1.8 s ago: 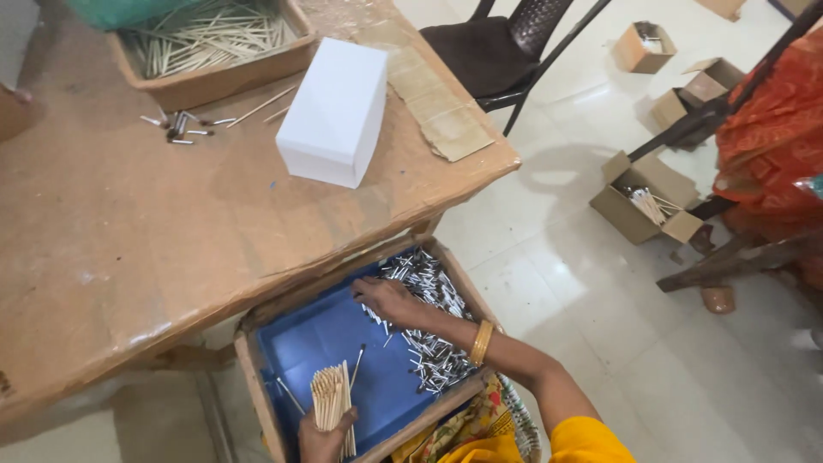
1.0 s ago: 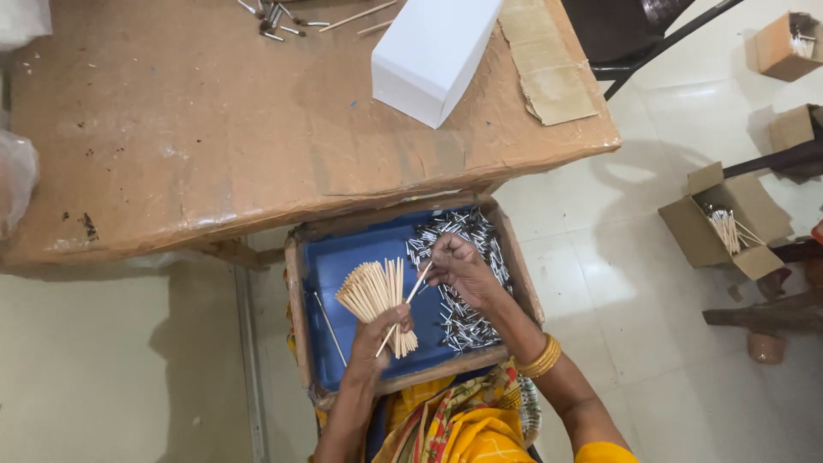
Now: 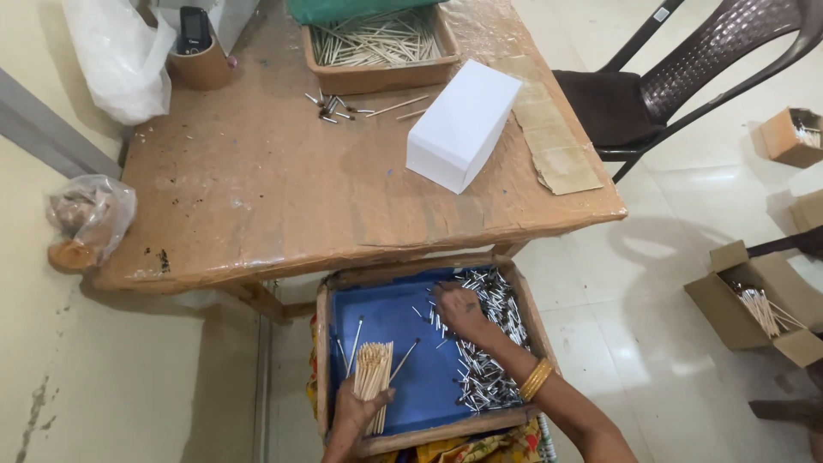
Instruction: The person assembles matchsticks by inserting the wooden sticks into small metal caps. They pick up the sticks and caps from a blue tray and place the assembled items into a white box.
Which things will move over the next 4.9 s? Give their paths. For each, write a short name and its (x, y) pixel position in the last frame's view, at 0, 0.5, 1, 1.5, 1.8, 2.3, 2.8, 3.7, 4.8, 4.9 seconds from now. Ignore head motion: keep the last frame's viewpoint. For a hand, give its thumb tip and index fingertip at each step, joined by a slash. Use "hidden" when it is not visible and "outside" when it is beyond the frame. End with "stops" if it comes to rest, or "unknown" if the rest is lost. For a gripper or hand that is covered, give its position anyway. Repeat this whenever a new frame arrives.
bundle of wooden sticks: (373, 377) (383, 349) (392, 347) (379, 369) (379, 370) (385, 350) (395, 343) (370, 362) stops
left hand: (392, 392)/(383, 380) (407, 357)/(403, 348) (421, 354)/(416, 345) (399, 388)/(390, 376) (397, 388)/(387, 374) (410, 355)/(401, 341) (419, 346)/(417, 344) (397, 368)/(386, 360) (391, 385)/(382, 376) (391, 379)/(382, 372)
right hand: (438, 300)/(439, 299) (438, 302)/(437, 305) (442, 305)/(444, 308) (427, 317)/(428, 308) (435, 306)/(435, 298) (446, 304)/(445, 305) (452, 293)/(450, 297) (423, 310)/(420, 307) (436, 296)/(431, 282) (437, 298)/(434, 283)

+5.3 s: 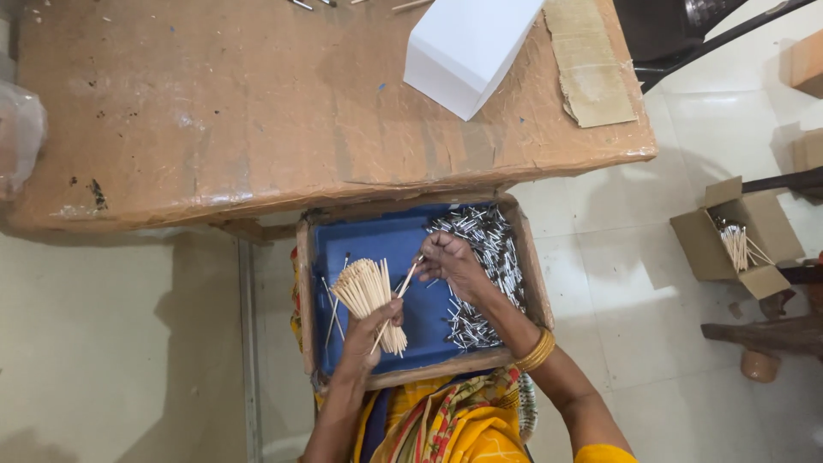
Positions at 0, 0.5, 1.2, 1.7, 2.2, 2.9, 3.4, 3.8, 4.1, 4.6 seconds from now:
bundle of wooden sticks: (369, 300) (380, 308) (365, 300) (371, 301) (404, 321) (358, 309) (373, 297) (410, 321) (356, 319) (364, 307)
left hand: (396, 304)/(392, 296) (391, 314)/(384, 298) (392, 307)/(389, 298) (396, 309)/(394, 300) (401, 326)/(396, 307) (379, 328)/(376, 320) (399, 306)/(397, 298) (405, 325)/(401, 300) (376, 330)/(366, 315) (391, 311)/(386, 303)
right hand: (427, 246)/(424, 251) (418, 262)/(415, 260) (422, 253)/(420, 253) (428, 258)/(428, 263) (419, 273)/(420, 278) (436, 253)/(435, 241) (436, 248)/(432, 251) (423, 267)/(425, 272) (420, 260)/(410, 250) (421, 255)/(420, 257)

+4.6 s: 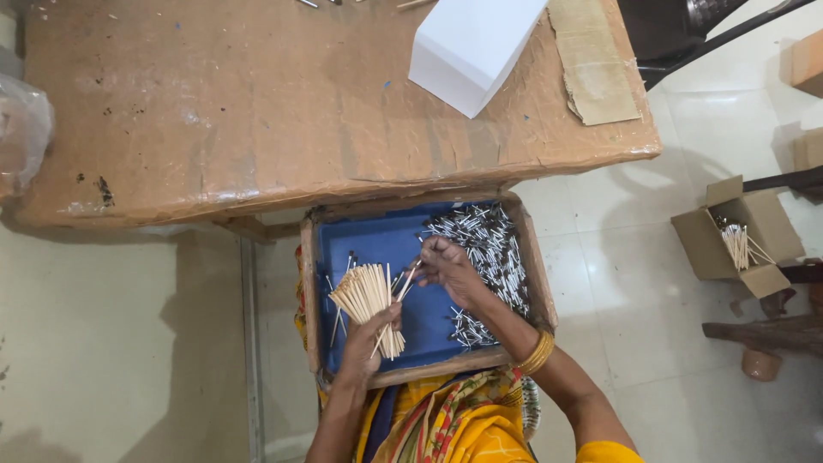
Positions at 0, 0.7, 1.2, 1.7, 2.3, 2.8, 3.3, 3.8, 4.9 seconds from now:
bundle of wooden sticks: (368, 304) (369, 320) (362, 302) (386, 309) (355, 318) (371, 299) (387, 313) (352, 311) (377, 313)
left hand: (395, 307)/(391, 300) (384, 329)/(375, 311) (392, 307)/(383, 297) (399, 315)/(393, 297) (374, 332)/(363, 319) (397, 304)/(394, 296) (396, 317)/(387, 305) (378, 320)/(372, 311) (387, 323)/(379, 303)
right hand: (425, 251)/(424, 253) (421, 258)/(418, 247) (418, 250)/(418, 252) (417, 265)/(421, 270) (432, 238)/(427, 228) (431, 246)/(428, 249) (410, 265)/(413, 270) (415, 235)/(415, 224) (414, 264)/(416, 268)

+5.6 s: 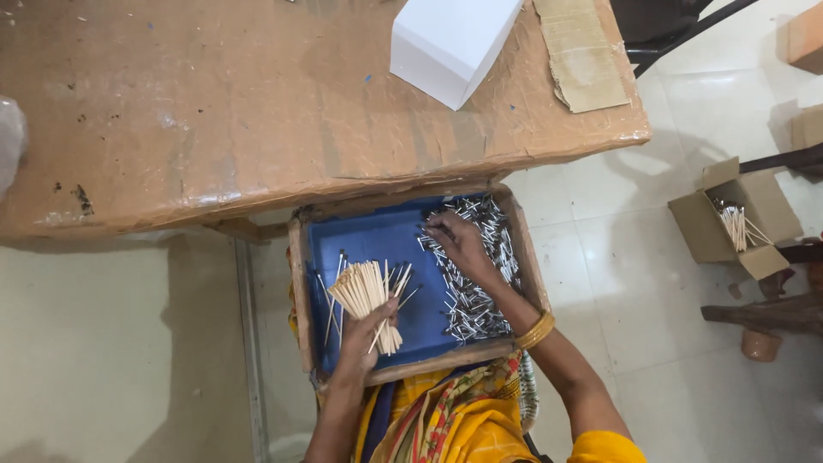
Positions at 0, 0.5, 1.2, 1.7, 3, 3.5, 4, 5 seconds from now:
bundle of wooden sticks: (365, 300) (373, 301) (350, 319) (347, 324) (390, 324) (360, 299) stops
left hand: (392, 304)/(389, 296) (398, 302)/(399, 297) (373, 333)/(364, 324) (376, 331)/(369, 321) (384, 342)/(376, 318) (388, 305)/(381, 295) (395, 306)/(388, 298) (386, 304)/(384, 295)
right hand: (430, 233)/(429, 225) (428, 249)/(425, 252) (434, 240)/(426, 232) (422, 247)/(423, 245) (417, 253)/(417, 244) (417, 245)/(413, 245) (417, 259)/(417, 262) (415, 250)/(413, 252)

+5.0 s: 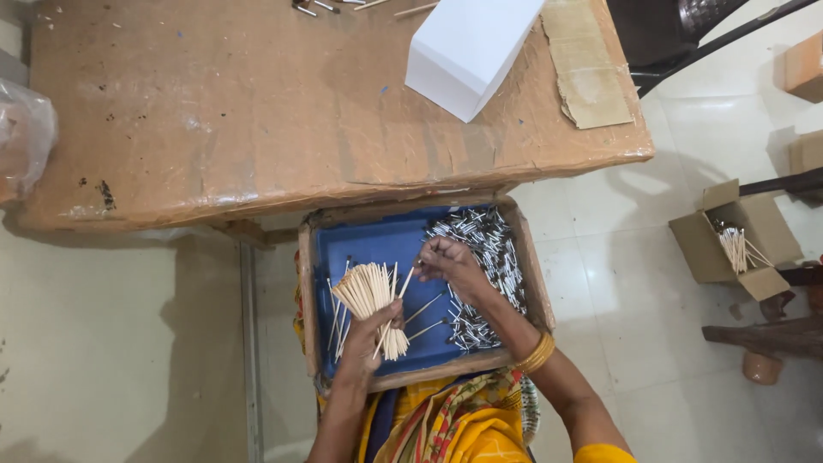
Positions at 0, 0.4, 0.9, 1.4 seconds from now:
left hand: (395, 305)/(392, 295) (402, 312)/(394, 302) (385, 328)/(376, 321) (392, 312)/(384, 303)
right hand: (424, 252)/(422, 255) (418, 269)/(419, 272) (435, 249)/(435, 238) (437, 247)/(440, 241)

